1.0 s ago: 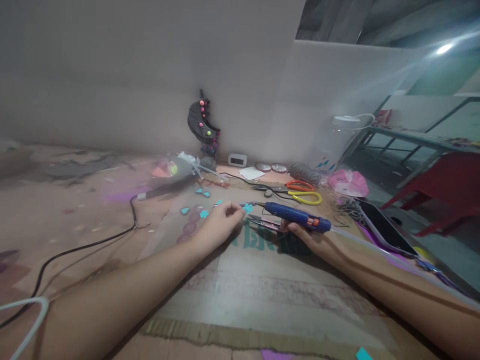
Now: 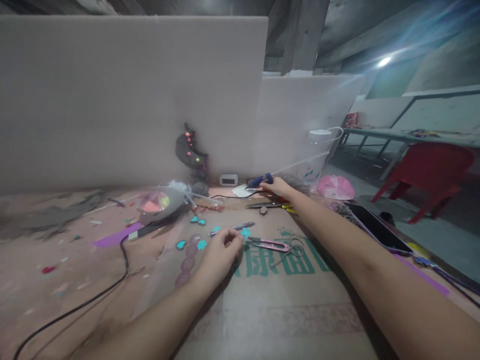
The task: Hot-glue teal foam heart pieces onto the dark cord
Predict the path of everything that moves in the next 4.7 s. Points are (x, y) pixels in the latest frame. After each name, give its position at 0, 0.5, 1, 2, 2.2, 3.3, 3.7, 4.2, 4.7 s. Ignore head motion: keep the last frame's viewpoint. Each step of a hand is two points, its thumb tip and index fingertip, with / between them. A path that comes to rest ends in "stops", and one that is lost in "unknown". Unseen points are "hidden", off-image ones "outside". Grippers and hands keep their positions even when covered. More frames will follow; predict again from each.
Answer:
teal foam flower piece: (245, 233) (246, 233) (244, 231) (250, 237) (252, 238) (256, 240) (256, 241) (252, 238) (252, 238)
thin dark cord: (293, 250) hidden hidden (262, 239) (259, 243) hidden hidden (261, 242) (268, 239)
left hand: (245, 235)/(240, 242) (244, 235)/(239, 243) (245, 236)/(239, 244) (248, 239)/(244, 248) (249, 240)/(245, 247) (254, 244)/(253, 248) (253, 243)/(252, 249) (248, 240)/(245, 247) (248, 240)/(245, 247)
right hand: (260, 185)/(263, 186) (292, 234)/(276, 227) unknown

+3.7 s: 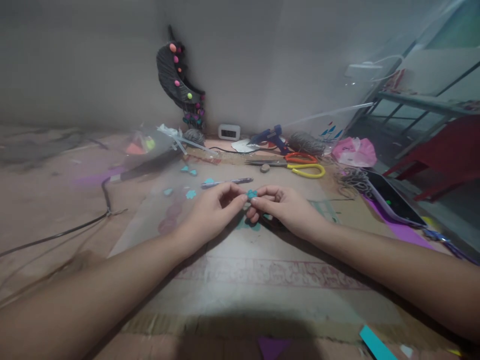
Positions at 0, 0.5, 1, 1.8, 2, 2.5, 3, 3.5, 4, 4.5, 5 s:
teal foam flower piece: (252, 195) (247, 192) (247, 193) (248, 193) (248, 193) (252, 203) (256, 205) (255, 202) (252, 197) stops
thin dark cord: hidden (257, 197) (267, 193) (258, 195) (257, 197) (254, 197) (259, 192) (270, 193) (272, 193) (272, 193) (263, 200)
left hand: (248, 196)/(246, 203) (243, 193)/(239, 200) (243, 193)/(238, 201) (244, 194)/(240, 201) (245, 194)/(241, 202) (248, 207)/(247, 214) (251, 206)/(248, 214) (250, 202)/(245, 208) (248, 200)/(243, 206) stops
right hand: (247, 200)/(252, 204) (255, 199)/(257, 200) (269, 191)/(269, 190) (262, 195)/(262, 197) (260, 198)/(263, 205) (259, 197)/(250, 198) (260, 182)/(250, 193) (269, 163)/(270, 181) (305, 141)/(291, 149) (295, 166)/(301, 166) (268, 193)/(269, 196)

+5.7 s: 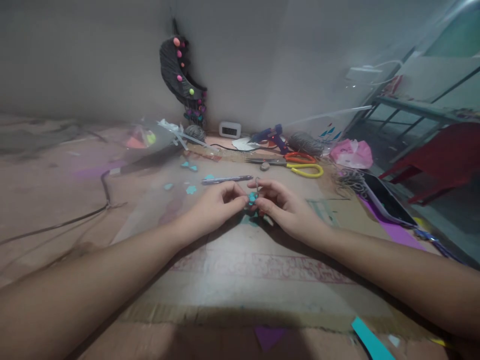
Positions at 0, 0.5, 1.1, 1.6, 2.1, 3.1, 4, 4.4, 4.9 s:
left hand: (248, 199)/(244, 206) (249, 200)/(247, 207) (250, 199)/(246, 207) (253, 200)/(255, 206) (251, 203)/(250, 210) (250, 195)/(246, 205) (250, 197)/(256, 196) (245, 193)/(249, 193) (250, 199)/(249, 203)
right hand: (257, 199)/(248, 188) (254, 200)/(248, 191) (256, 201)/(249, 191) (257, 199)/(248, 189) (257, 202)/(246, 192) (255, 198)/(251, 192) (255, 201)/(254, 208) stops

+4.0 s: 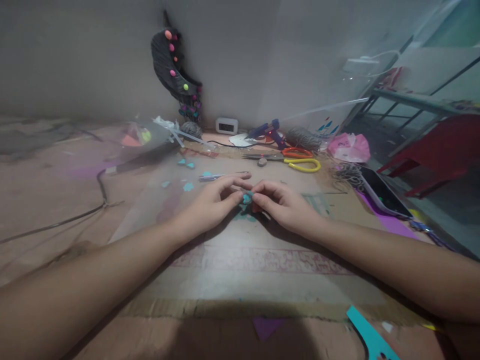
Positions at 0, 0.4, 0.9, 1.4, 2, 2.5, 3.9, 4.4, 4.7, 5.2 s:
left hand: (247, 193)/(253, 191) (243, 189)/(246, 189) (247, 194)/(246, 198) (246, 194)/(243, 198) (247, 197)/(247, 200) (245, 199)/(245, 203) (248, 193)/(244, 203) (249, 194)/(246, 203) (247, 191)/(241, 206) (250, 195)/(249, 201)

